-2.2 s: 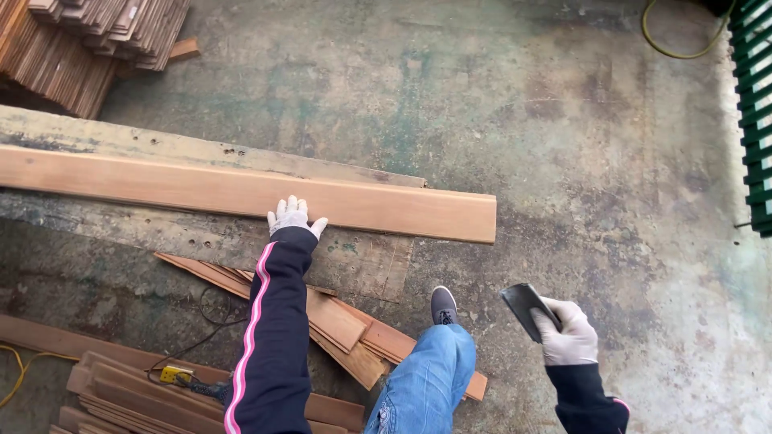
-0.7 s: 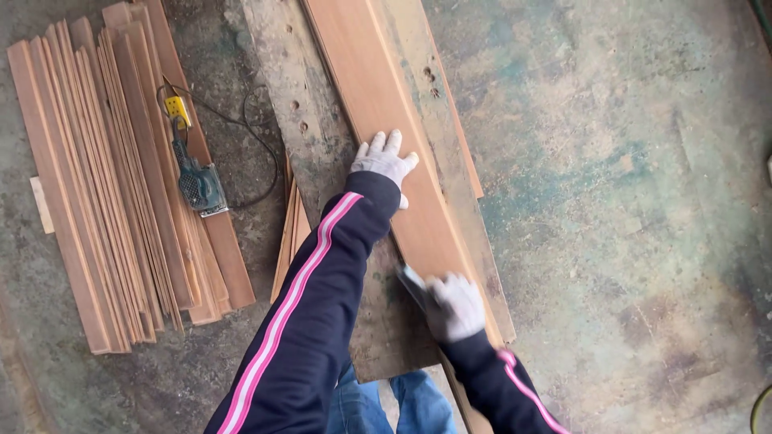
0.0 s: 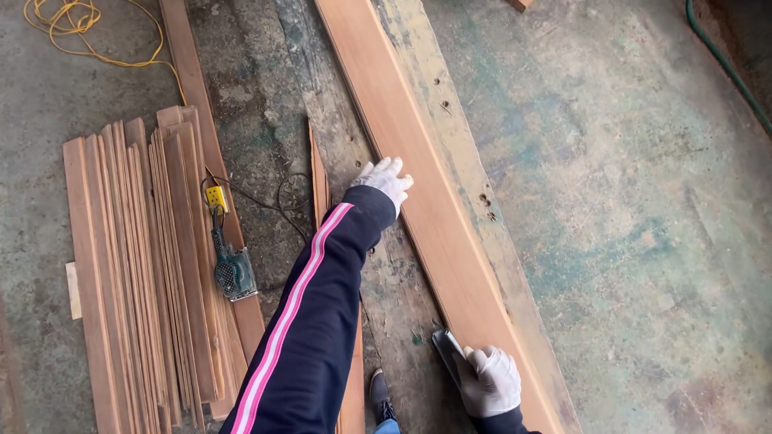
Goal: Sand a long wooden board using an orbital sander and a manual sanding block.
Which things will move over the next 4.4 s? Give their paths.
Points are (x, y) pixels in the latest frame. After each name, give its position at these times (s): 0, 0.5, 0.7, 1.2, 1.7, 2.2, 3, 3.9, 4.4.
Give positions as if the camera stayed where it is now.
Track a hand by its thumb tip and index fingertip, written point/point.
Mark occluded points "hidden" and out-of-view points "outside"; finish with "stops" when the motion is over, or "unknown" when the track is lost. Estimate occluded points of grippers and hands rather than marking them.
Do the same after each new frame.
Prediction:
dark gray sanding block: (451, 354) (415, 250) (413, 268) (394, 231) (433, 353) (404, 255) (435, 330) (464, 383) (481, 423)
left hand: (400, 197)/(407, 178) (397, 187)/(400, 186) (392, 188)/(394, 189) (387, 187)/(389, 185) (377, 181)/(384, 178) (375, 170)/(382, 163) (374, 161)/(376, 148) (443, 298)/(441, 231) (442, 305)/(437, 233)
right hand: (457, 350)/(466, 357) (417, 248)/(430, 255) (417, 266)/(428, 270) (393, 228)/(408, 237) (444, 344)/(448, 357) (409, 258)/(419, 269) (445, 329)/(450, 344) (474, 393)/(482, 402) (490, 427)/outside

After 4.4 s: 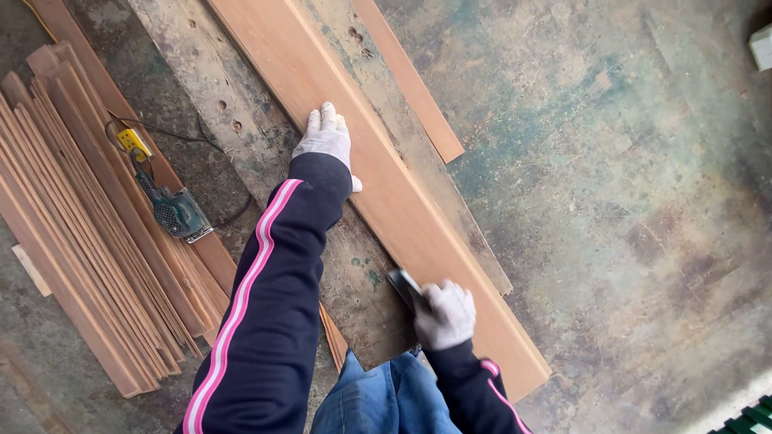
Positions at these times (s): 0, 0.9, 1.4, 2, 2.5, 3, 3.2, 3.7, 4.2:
dark gray sanding block: (407, 289) (452, 337) (476, 362) outside (502, 397) (496, 405) (462, 365) (480, 387) (482, 378)
left hand: (357, 187)/(335, 108) (368, 197)/(352, 135) (407, 269)/(392, 191) (407, 279)/(392, 198) (407, 279)/(389, 200) (402, 282)/(386, 202) (400, 283)/(385, 202) (400, 279)/(385, 199) (402, 264)/(389, 186)
right hand: (416, 292)/(424, 298) (457, 332)/(463, 342) (477, 360)/(483, 364) outside (497, 397)/(519, 396) (499, 402)/(513, 403) (480, 372)/(488, 372) (492, 386)/(472, 380) (488, 376)/(496, 373)

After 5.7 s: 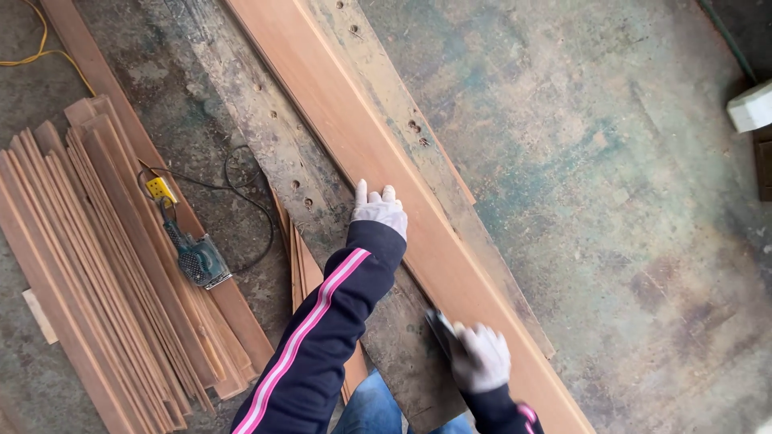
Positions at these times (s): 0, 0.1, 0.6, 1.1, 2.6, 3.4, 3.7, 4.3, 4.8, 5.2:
dark gray sanding block: (442, 330) (458, 354) (545, 409) (448, 359) outside (439, 281) (389, 205) (384, 212) (491, 381) outside
left hand: (395, 218)/(391, 208) (395, 219)/(391, 211) (411, 247)/(389, 197) (425, 302)/(400, 236) (277, 350)/(243, 330) unknown
right hand: (448, 325)/(451, 330) (461, 349)/(466, 355) (541, 404)/(555, 424) (460, 365)/(469, 365) outside (442, 281)/(450, 274) (386, 201)/(403, 200) (381, 208)/(399, 209) (488, 376)/(510, 383) outside

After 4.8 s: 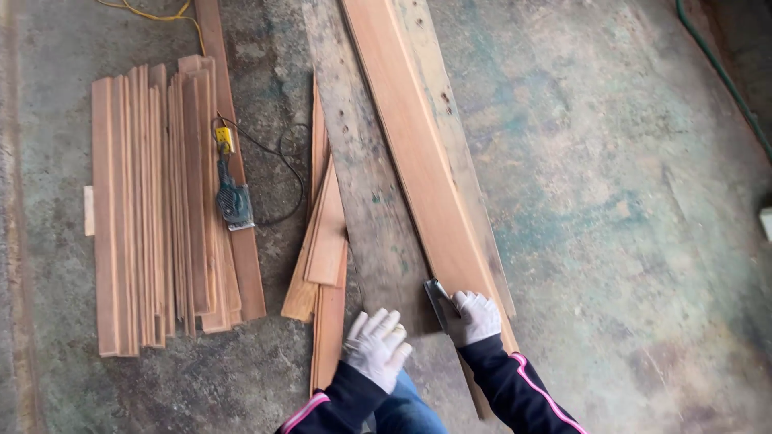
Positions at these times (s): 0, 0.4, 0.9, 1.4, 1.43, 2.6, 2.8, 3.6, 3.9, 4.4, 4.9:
dark gray sanding block: (442, 304) outside outside (493, 417) (495, 413) outside (518, 429) outside (501, 368) (498, 357) (504, 427)
long wooden board: (404, 115) (404, 115) (404, 115) (426, 260) (429, 268) (470, 332) (467, 342) (463, 352) (468, 336) (474, 343) (464, 356)
left hand: (407, 350)/(401, 333) outside outside outside outside outside outside outside outside outside outside
right hand: (440, 299)/(456, 309) outside outside (503, 395)/(488, 402) (499, 389)/(485, 396) outside (522, 427)/(514, 429) outside (496, 358)/(492, 357) (498, 351)/(488, 353) (500, 423)/(495, 425)

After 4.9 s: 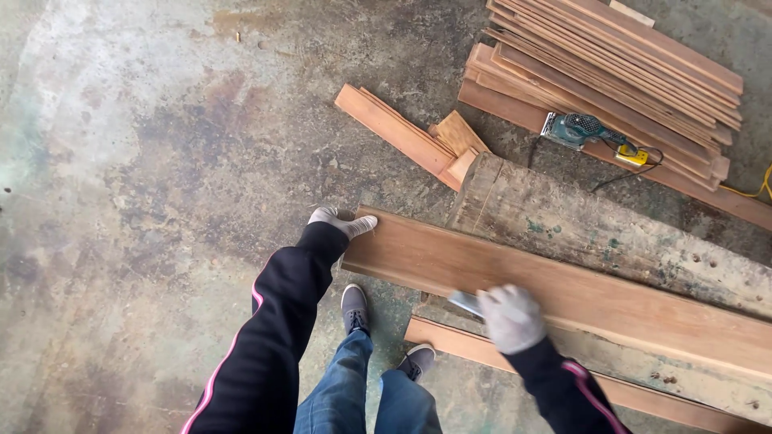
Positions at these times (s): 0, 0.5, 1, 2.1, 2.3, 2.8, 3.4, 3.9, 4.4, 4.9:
dark gray sanding block: (467, 303) (396, 285) (455, 343) (426, 331) (353, 314) (333, 306) (317, 304) (310, 296) (440, 316) (564, 359)
long wooden board: (567, 298) (566, 297) (575, 294) (542, 320) (545, 314) (541, 318) (539, 306) (551, 309) (562, 303) (579, 324)
left hand: (374, 220)/(361, 222) (372, 220)/(360, 222) (435, 333)/(434, 323) (366, 257)/(356, 260) (368, 255)/(357, 258) (366, 253)/(355, 254) (363, 254)/(350, 253) (353, 246)/(341, 246) (346, 233)/(331, 235) (346, 231)/(330, 229)
right hand: (472, 300)/(470, 294) (414, 285)/(415, 285) (454, 339)/(465, 330) (441, 334)/(431, 316) (383, 315)/(377, 303) (365, 313)/(361, 304) (343, 307)/(347, 303) (346, 303)/(344, 299) (467, 325)/(459, 313) (581, 372)/(571, 352)

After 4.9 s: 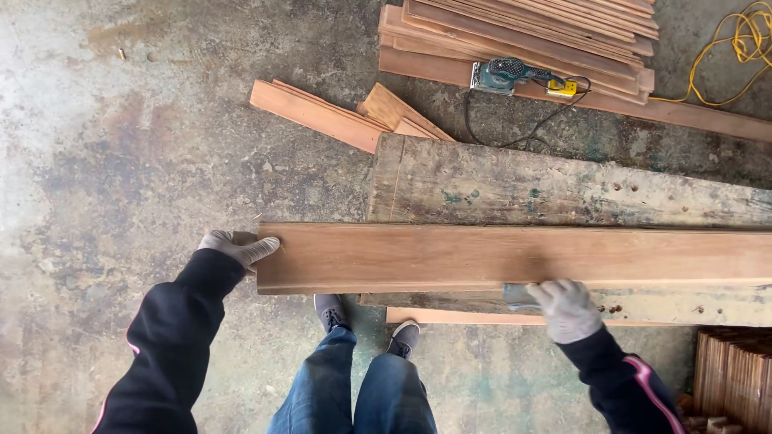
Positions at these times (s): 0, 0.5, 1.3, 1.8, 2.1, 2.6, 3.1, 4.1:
dark gray sanding block: (521, 295) (511, 263) (604, 260) (681, 295) (604, 303) (616, 285) (583, 306) (359, 311)
long wooden board: (525, 258) (568, 218) (572, 225) (573, 253) (571, 254) (566, 235) (566, 235) (556, 253)
left hand: (275, 246)/(262, 248) (353, 247)/(306, 207) (379, 251)/(331, 213) (375, 255)/(332, 217) (362, 260)/(321, 219) (486, 275)/(468, 265) (579, 312)/(568, 303) (341, 281)/(333, 284)
right hand: (538, 301)/(525, 286) (526, 264)/(515, 256) (611, 262)/(604, 256) (693, 298)/(681, 287) (627, 300)/(627, 296) (648, 285)/(633, 271) (590, 315)/(578, 293) (364, 309)/(377, 306)

